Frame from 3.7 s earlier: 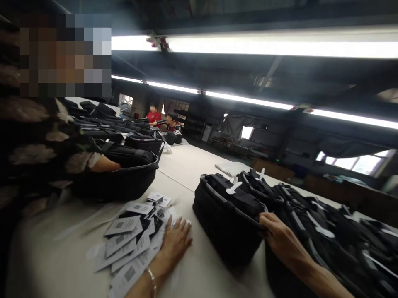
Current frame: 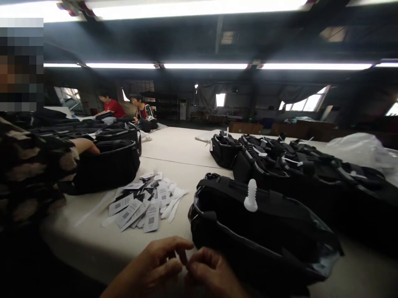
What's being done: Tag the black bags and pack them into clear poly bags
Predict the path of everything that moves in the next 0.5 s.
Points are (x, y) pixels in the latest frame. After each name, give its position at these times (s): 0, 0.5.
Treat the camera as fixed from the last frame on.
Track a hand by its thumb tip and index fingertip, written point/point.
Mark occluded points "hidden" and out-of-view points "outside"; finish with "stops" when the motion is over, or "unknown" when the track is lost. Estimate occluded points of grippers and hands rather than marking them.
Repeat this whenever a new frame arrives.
printed paper hang tag: (192, 248) outside
left hand: (181, 266)/(191, 251) (210, 259)/(214, 265)
right hand: (188, 264)/(191, 271) (223, 289)/(221, 296)

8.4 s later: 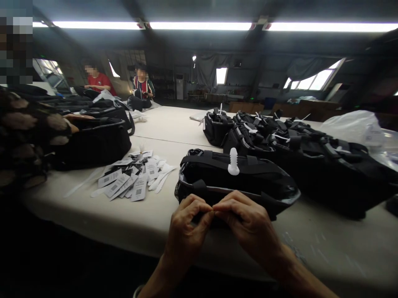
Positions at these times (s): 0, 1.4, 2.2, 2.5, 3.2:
black fabric bag: (236, 186) (236, 186) (231, 189) stops
left hand: (212, 211)/(213, 217) (210, 211)/(212, 221) (182, 168)/(182, 153) (212, 165)/(216, 155) (203, 165)/(211, 153)
right hand: (220, 211)/(214, 211) (224, 211)/(218, 219) (258, 175)/(257, 164) (238, 171)/(238, 164) (264, 178)/(257, 162)

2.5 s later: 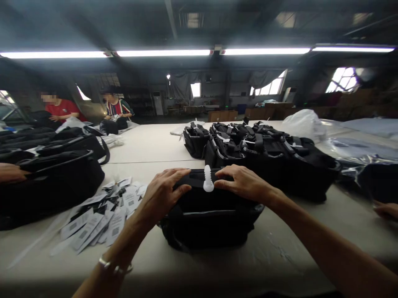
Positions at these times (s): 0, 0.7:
left hand: (188, 187)/(192, 174) (180, 188)/(187, 174)
right hand: (213, 187)/(214, 179) (236, 189)/(228, 175)

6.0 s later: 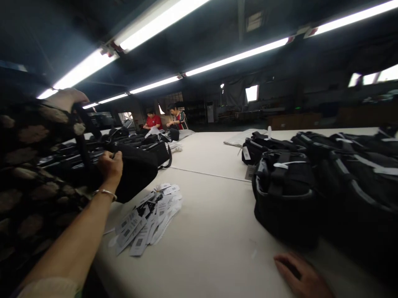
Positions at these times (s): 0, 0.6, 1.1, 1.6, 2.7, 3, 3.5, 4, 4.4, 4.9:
black fabric bag: (124, 172) outside outside hidden hidden outside outside outside outside outside

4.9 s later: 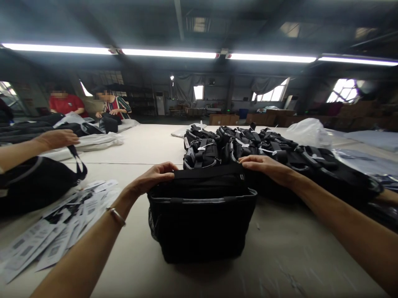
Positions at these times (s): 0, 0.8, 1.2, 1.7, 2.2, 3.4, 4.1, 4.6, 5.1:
black fabric bag: (202, 215) (201, 215) (209, 222) (213, 218) (210, 220) (205, 223) (203, 226) (204, 231) (204, 227)
white plastic strap tie: hidden hidden hidden (99, 200) (96, 208) (225, 177) (237, 209) (218, 210) (216, 198)
left hand: (177, 175)/(178, 174) (177, 165)/(171, 171) (176, 169)/(171, 168) (108, 205)/(110, 206) (95, 214)/(93, 216) (203, 189)/(207, 177) (199, 170)/(201, 174) (201, 182)/(211, 177) (207, 170)/(205, 176)
right hand: (242, 165)/(238, 165) (220, 170)/(211, 168) (216, 185)/(211, 177) (219, 185)/(211, 178) (213, 188)/(211, 173) (224, 168)/(217, 173) (216, 190)/(218, 193) (210, 169)/(210, 180) (207, 175)/(207, 183)

